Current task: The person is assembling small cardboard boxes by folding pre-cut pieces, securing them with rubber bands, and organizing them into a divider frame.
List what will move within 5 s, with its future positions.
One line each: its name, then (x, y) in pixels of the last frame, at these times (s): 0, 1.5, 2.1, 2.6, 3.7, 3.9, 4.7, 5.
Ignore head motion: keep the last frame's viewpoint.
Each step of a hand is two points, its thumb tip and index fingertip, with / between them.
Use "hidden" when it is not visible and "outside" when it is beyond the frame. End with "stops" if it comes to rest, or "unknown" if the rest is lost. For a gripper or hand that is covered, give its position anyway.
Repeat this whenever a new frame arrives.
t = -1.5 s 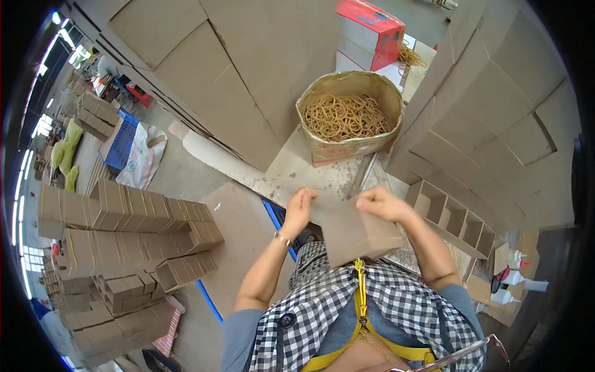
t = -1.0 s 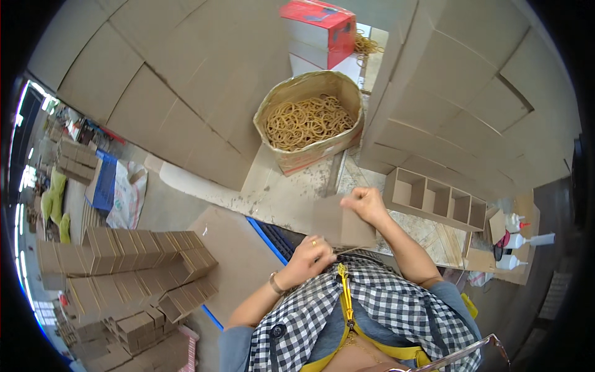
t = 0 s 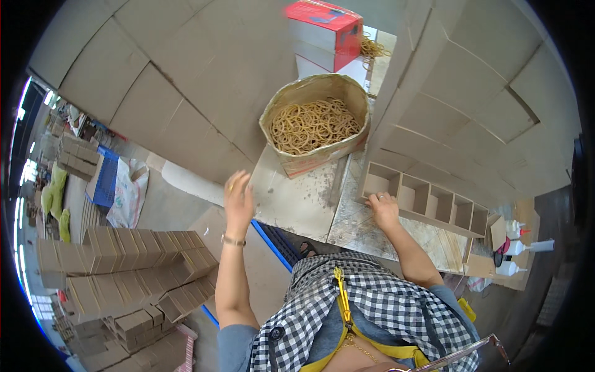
small open cardboard box: hidden (236, 269) (313, 250) (314, 261) (405, 260) (403, 262) (423, 258) (443, 263)
yellow rubber bands: hidden hidden hidden hidden (391, 255) (386, 273) (304, 103) hidden
left hand: (250, 186)/(248, 176) (220, 267)/(217, 268) (289, 252)/(288, 244) (290, 233)/(294, 229) (386, 272)/(386, 265) (376, 283)/(379, 279) (308, 117)/(303, 108) (327, 143)/(327, 131)
right hand: (368, 203)/(373, 201) (252, 235)/(246, 222) (283, 235)/(288, 236) (282, 258)/(279, 239) (405, 249)/(407, 251) (411, 244)/(412, 249) (404, 276)/(409, 276) (426, 278)/(430, 278)

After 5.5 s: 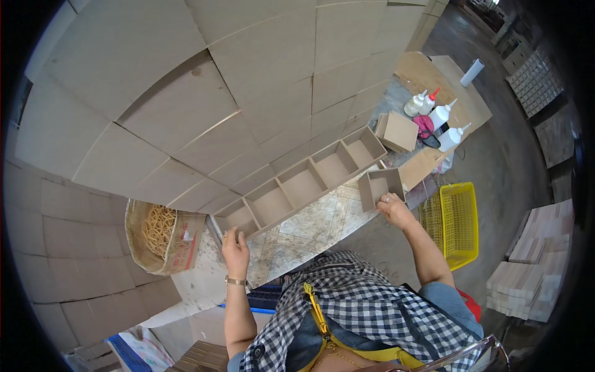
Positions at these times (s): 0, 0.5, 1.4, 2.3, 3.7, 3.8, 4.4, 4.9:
small open cardboard box: (381, 189) (379, 180) (380, 178) hidden hidden hidden (363, 179) (363, 179)
small open cardboard box: hidden hidden hidden hidden hidden outside (236, 289) (238, 290)
yellow rubber bands: hidden hidden hidden hidden hidden hidden (229, 288) (199, 286)
left hand: (240, 234)/(237, 228) (246, 234)/(245, 231) (245, 260)/(244, 254) outside unknown
right hand: (379, 212)/(381, 209) (386, 203)/(386, 201) (386, 199)/(384, 189) (253, 289)/(245, 289) (244, 289)/(238, 284) (218, 297)/(208, 291) (201, 279)/(213, 272) (210, 271)/(228, 268)

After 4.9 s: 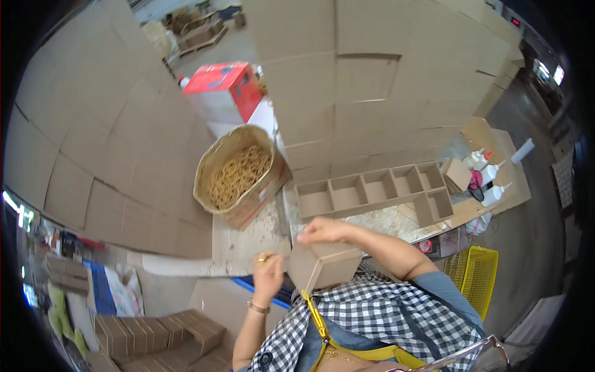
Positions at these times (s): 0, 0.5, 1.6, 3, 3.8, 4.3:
small open cardboard box: (324, 263) (324, 249) (407, 217) stops
small open cardboard box: hidden hidden hidden (96, 358) (97, 366) (214, 301)
yellow rubber bands: (264, 258) (304, 276) (275, 274) (189, 198) hidden hidden
left hand: (280, 261)/(282, 257) (310, 288)/(303, 286) (279, 273)/(276, 271) (191, 200)/(190, 195) (96, 367)/outside (179, 305)/(186, 319)
right hand: (297, 240)/(307, 246) (308, 235)/(327, 233) (411, 237)/(408, 234) (301, 273)/(301, 270) (285, 283)/(284, 279) (210, 288)/(200, 269)

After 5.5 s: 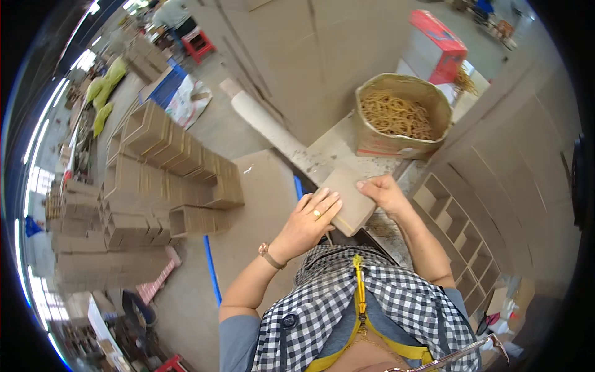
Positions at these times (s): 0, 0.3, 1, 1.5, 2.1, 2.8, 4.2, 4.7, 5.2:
small open cardboard box: (346, 198) (366, 217) (476, 280) (442, 260) (449, 260) stops
small open cardboard box: (146, 127) hidden hidden hidden hidden hidden (159, 117) (346, 220) (357, 235)
yellow rubber bands: (342, 223) (344, 236) (361, 236) hidden hidden hidden hidden hidden hidden
yellow rubber bands: hidden hidden hidden hidden hidden hidden (173, 129) (353, 234) (363, 249)
left hand: (328, 229)/(335, 206) (340, 236)/(344, 233) (354, 226)/(361, 230) (379, 118)/(393, 106) (392, 222)/(402, 219) (396, 236)/(401, 236) (152, 121)/(147, 118) (340, 205)/(338, 195) (344, 220)/(344, 213)
right hand: (356, 183)/(355, 195) (368, 200)/(369, 212) (483, 295)/(473, 301) (426, 282)/(428, 281) (442, 305)/(437, 300) (440, 305)/(439, 301) (381, 230)/(382, 231) (343, 198)/(338, 181) (348, 206)/(349, 200)

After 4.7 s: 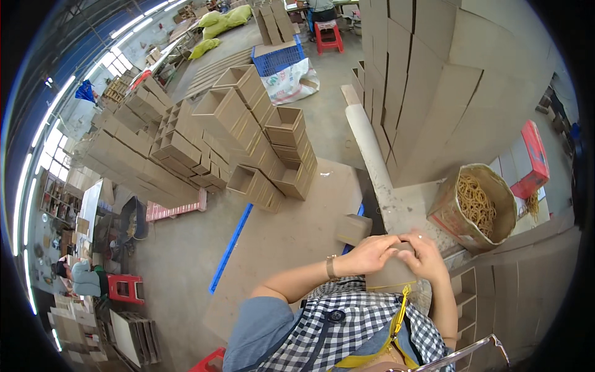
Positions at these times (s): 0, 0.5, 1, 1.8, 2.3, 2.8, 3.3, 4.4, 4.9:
small open cardboard box: (392, 270) (389, 288) (372, 311) (373, 325) (418, 318) (435, 319) (433, 326) stops
small open cardboard box: (353, 229) (353, 229) (353, 229) (353, 229) (353, 229) (353, 229) (353, 229) (363, 323) outside
yellow rubber bands: (390, 286) (387, 303) (373, 327) (361, 334) outside (320, 339) (322, 336) hidden hidden
yellow rubber bands: hidden hidden hidden hidden hidden hidden hidden (369, 335) (354, 370)
left hand: (396, 254)/(398, 244) (386, 269)/(390, 262) (379, 274)/(381, 275) (350, 335)/(359, 316) outside (323, 341)/(314, 343) (324, 339)/(316, 342) (328, 350)/(328, 348) (334, 363)/(335, 360)
right hand: (404, 249)/(407, 231) (400, 258)/(402, 253) (377, 300)/(384, 276) (395, 318)/(392, 324) (446, 321)/(439, 319) (421, 330)/(427, 336) (424, 336)/(427, 341) (365, 339)/(367, 339) (353, 354)/(345, 356)

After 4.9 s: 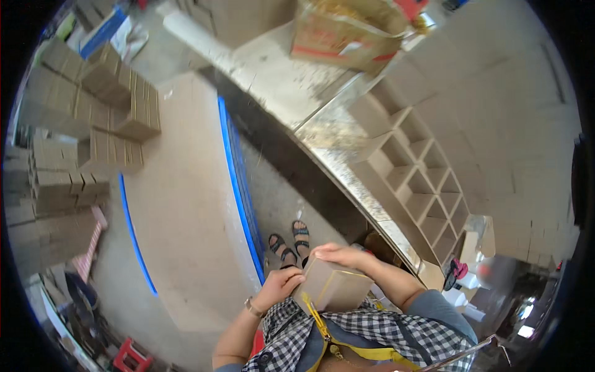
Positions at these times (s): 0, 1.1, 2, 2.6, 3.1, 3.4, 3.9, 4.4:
small open cardboard box: (330, 285) (337, 191) (392, 90) (360, 125) (359, 130) hidden hidden hidden
small open cardboard box: (102, 67) (102, 67) (102, 67) (102, 67) (102, 67) (102, 67) (101, 70) (155, 30)
yellow rubber bands: (335, 273) (302, 206) (305, 162) outside hidden hidden hidden hidden
left hand: (304, 281)/(304, 277) (295, 222)/(305, 206) (289, 185)/(294, 180) outside (304, 9)/(309, 3) (190, 40)/(192, 26) (102, 81)/(101, 71) (138, 33)/(144, 29)
right hand: (315, 256)/(309, 264) (336, 163)/(340, 172) (430, 83)/(419, 91) (330, 152)/(331, 147) (326, 148)/(334, 145) (336, 138)/(344, 133) (288, 117)/(296, 115) (260, 54)/(259, 55)

